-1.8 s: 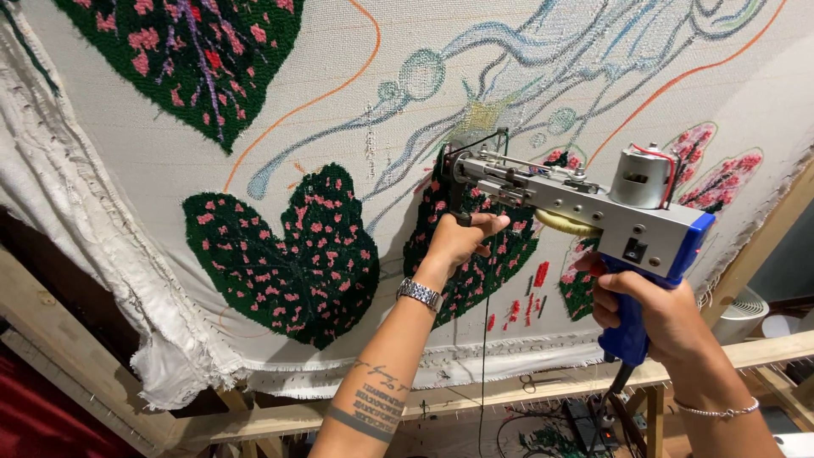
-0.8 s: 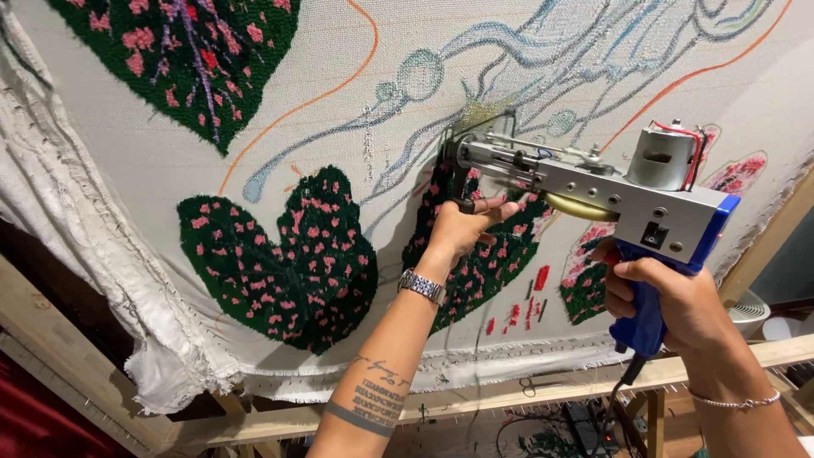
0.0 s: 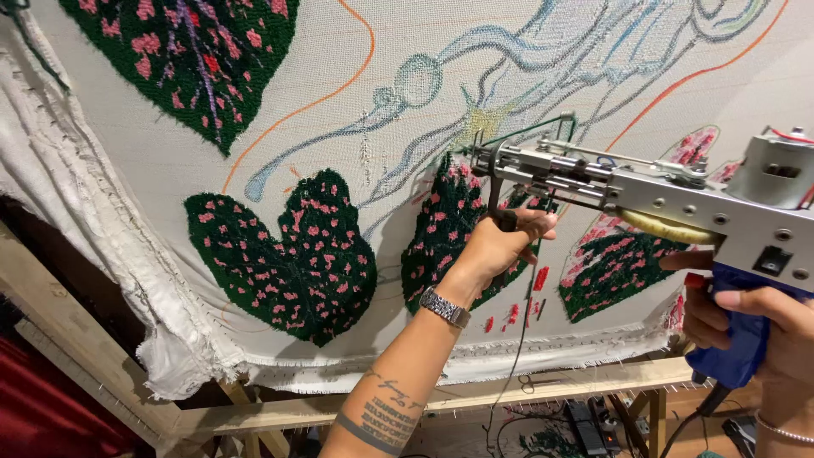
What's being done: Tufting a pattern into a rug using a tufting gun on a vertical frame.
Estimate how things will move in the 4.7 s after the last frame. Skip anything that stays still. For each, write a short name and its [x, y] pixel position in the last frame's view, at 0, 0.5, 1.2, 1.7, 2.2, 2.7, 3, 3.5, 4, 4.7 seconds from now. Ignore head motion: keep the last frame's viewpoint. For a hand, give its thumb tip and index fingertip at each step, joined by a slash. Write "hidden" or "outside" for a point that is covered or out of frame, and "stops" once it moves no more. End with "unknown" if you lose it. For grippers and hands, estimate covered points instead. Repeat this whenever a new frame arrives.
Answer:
silver and blue tufting gun: [712, 219] [710, 224] [689, 227] [659, 226] [609, 226] [596, 228] [597, 227] [607, 216] [624, 208] [714, 236]
left hand: [550, 220]/[549, 220] [546, 234]/[546, 229] [528, 245]/[537, 241] [522, 251]/[518, 255] [514, 229]/[504, 241] [501, 226]/[490, 220] [501, 224]/[489, 220] [506, 218]/[493, 211] [513, 208]/[500, 200] [547, 228]/[565, 227]
right hand: [728, 299]/[669, 265] [729, 300]/[681, 289] [711, 302]/[655, 280] [675, 298]/[626, 282] [614, 288]/[593, 275] [595, 289]/[580, 277] [597, 286]/[591, 283] [610, 279]/[585, 270] [627, 273]/[598, 262] [736, 323]/[673, 279]

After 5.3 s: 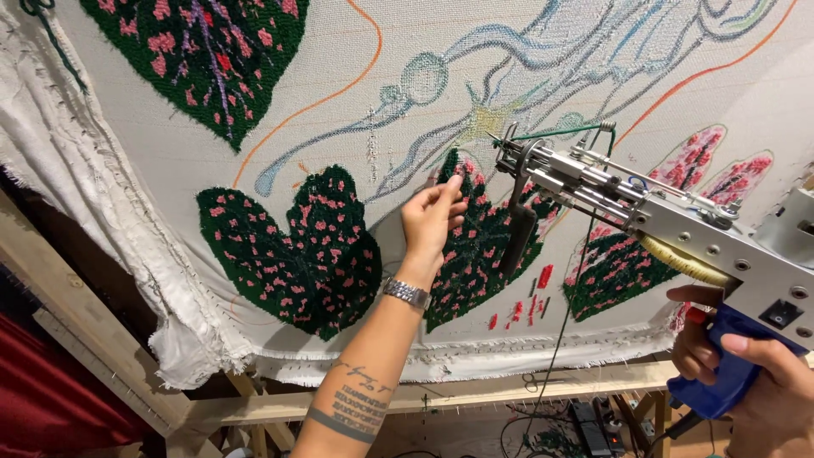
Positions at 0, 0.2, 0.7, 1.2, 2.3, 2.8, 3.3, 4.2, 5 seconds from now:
silver and blue tufting gun: [720, 257] [714, 259] [697, 272] [696, 270] [709, 252] [704, 248] [722, 261] [719, 288] [722, 292]
left hand: [455, 180]/[462, 191] [461, 176]/[449, 180] [465, 210]/[460, 214] [461, 200]/[457, 208] [563, 238]/[559, 250] [554, 242]/[556, 250] [524, 234]/[506, 212] [498, 205]/[495, 200] [498, 212]/[498, 190]
right hand: [737, 342]/[681, 303] [733, 345]/[676, 299] [716, 356]/[656, 311] [715, 355]/[658, 312] [715, 322]/[667, 307] [717, 319]/[663, 302] [742, 333]/[672, 302] [737, 356]/[684, 323] [740, 363]/[678, 322]

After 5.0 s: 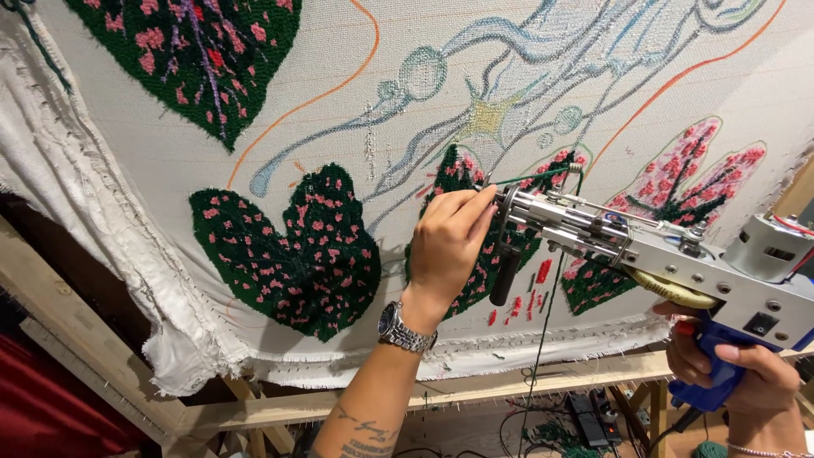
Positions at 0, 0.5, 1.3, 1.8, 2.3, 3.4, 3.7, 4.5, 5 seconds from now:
silver and blue tufting gun: [710, 282] [717, 291] [737, 296] [736, 293] [719, 281] [717, 273] [723, 272] [732, 277] [729, 270]
left hand: [489, 208]/[489, 186] [474, 198]/[473, 193] [479, 239]/[467, 242] [539, 303]/[539, 260] [544, 285]/[551, 292] [551, 278]/[555, 288] [553, 273]/[556, 286] [532, 293]/[533, 298] [531, 289]/[557, 284]
right hand: [728, 352]/[668, 313] [733, 359]/[666, 317] [762, 365]/[708, 344] [766, 361]/[709, 320] [750, 345]/[687, 329] [729, 340]/[676, 330] [734, 340]/[679, 329] [751, 347]/[684, 322] [750, 346]/[687, 326]

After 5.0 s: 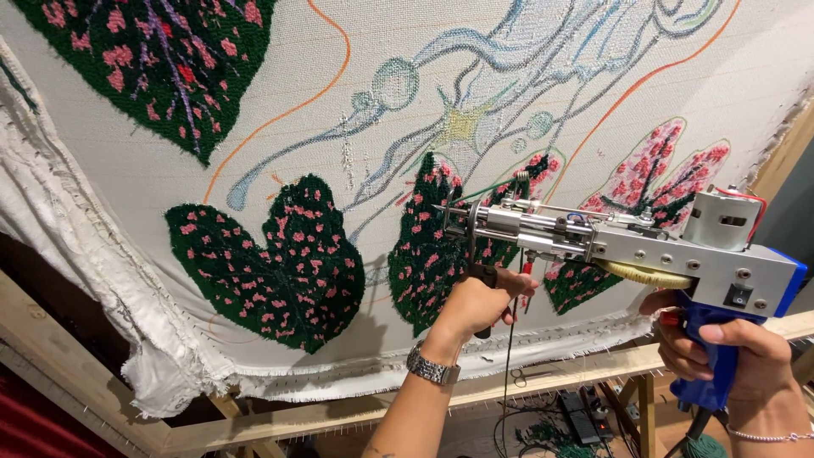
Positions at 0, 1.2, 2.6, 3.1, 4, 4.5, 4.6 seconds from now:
silver and blue tufting gun: [691, 262] [643, 223] [606, 216] [610, 207] [681, 223] [637, 230] [635, 228]
left hand: [509, 289]/[533, 284] [507, 232]/[503, 237] [494, 217]/[486, 214] [493, 209]/[483, 200] [524, 223]/[533, 224] [510, 253]/[511, 257] [511, 252]/[512, 255]
right hand: [714, 333]/[656, 318] [662, 289]/[622, 275] [619, 281]/[588, 262] [622, 272]/[591, 256] [705, 303]/[644, 268] [666, 299]/[616, 273] [665, 298]/[616, 275]

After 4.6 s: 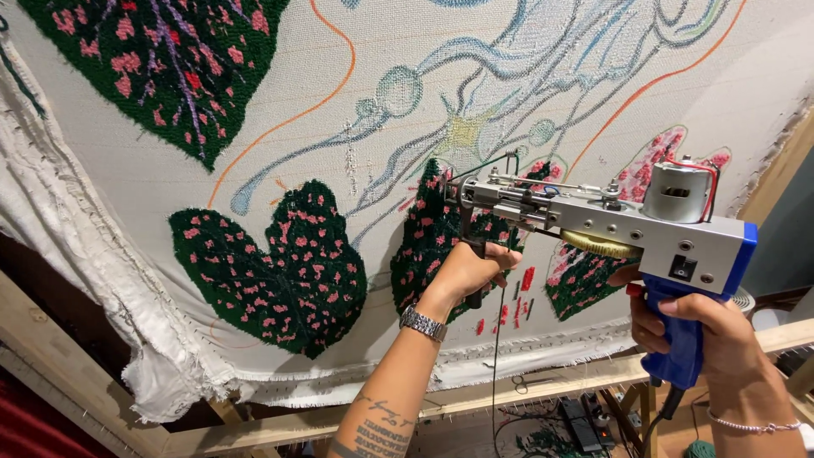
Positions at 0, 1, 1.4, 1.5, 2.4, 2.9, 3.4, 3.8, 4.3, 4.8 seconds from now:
silver and blue tufting gun: [641, 237] [602, 233] [613, 225] [617, 220] [679, 238] [674, 237] [669, 239] [654, 257] [631, 252] [629, 252]
left hand: [517, 259]/[518, 263] [501, 237]/[497, 237] [504, 228]/[495, 219] [504, 224]/[496, 213] [519, 236]/[535, 229] [526, 242]/[542, 236] [517, 252]/[535, 248] [512, 279]/[519, 283] [507, 266]/[518, 266] [507, 262]/[513, 266]
right hand: [671, 307]/[622, 283] [622, 298]/[590, 280] [632, 293]/[597, 272] [636, 288]/[598, 267] [703, 316]/[649, 286] [703, 316]/[654, 281] [701, 314]/[643, 285] [683, 326]/[632, 291] [661, 314]/[613, 294] [656, 316]/[609, 294]

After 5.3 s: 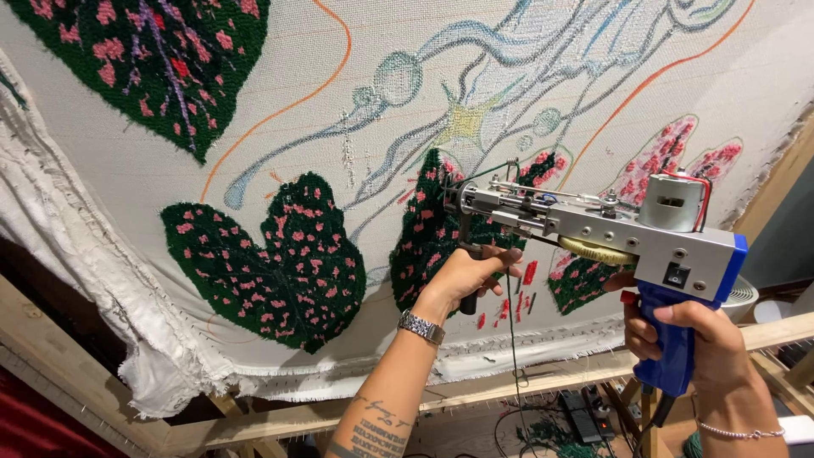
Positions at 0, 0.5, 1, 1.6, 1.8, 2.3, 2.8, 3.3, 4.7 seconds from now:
silver and blue tufting gun: [637, 244] [607, 237] [586, 253] [589, 242] [593, 240] [602, 226] [662, 244] [706, 241] [718, 249]
left hand: [518, 253]/[515, 265] [503, 238]/[505, 249] [490, 230]/[493, 236] [489, 225]/[493, 226] [494, 220]/[499, 224] [497, 213]/[502, 212] [520, 238]/[537, 221] [540, 241]/[551, 241] [458, 182]/[451, 183]
right hand: [667, 314]/[616, 291] [627, 305]/[591, 287] [587, 306]/[582, 298] [584, 298]/[574, 290] [588, 296]/[574, 283] [600, 287]/[582, 274] [666, 320]/[636, 289] [720, 327]/[665, 287] [735, 338]/[678, 309]

